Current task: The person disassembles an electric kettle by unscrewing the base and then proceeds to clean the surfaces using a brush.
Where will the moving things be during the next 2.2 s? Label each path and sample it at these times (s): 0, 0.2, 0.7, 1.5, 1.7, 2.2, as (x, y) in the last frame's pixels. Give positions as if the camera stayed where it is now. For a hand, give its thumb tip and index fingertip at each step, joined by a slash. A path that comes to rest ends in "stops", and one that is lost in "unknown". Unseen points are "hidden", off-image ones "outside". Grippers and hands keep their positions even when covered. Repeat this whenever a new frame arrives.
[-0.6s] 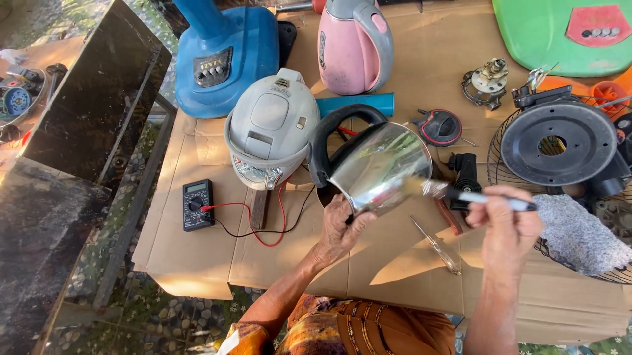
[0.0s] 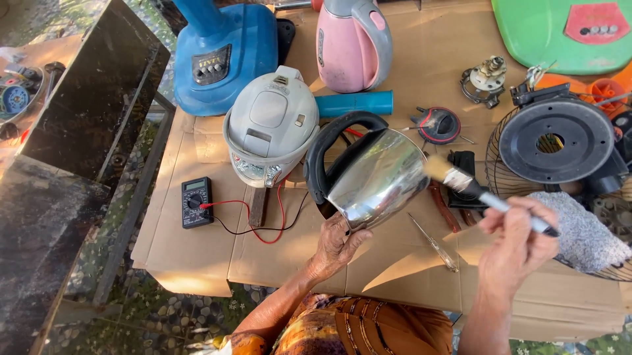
stainless steel kettle with black handle: (369, 175) (372, 182) (374, 186) (380, 184) (390, 184) (402, 166)
paintbrush with black and white handle: (486, 195) (456, 208) (483, 169) (410, 191) (450, 161) (396, 220)
left hand: (370, 230)/(362, 225) (371, 241)/(372, 219) (371, 247)/(350, 236) (375, 249)/(377, 234) (378, 245)/(373, 214) (389, 220)/(379, 215)
right hand: (513, 209)/(510, 205) (482, 210)/(477, 205) (501, 181)/(497, 174) (432, 187)/(426, 188) (459, 168)/(457, 163) (411, 234)/(409, 226)

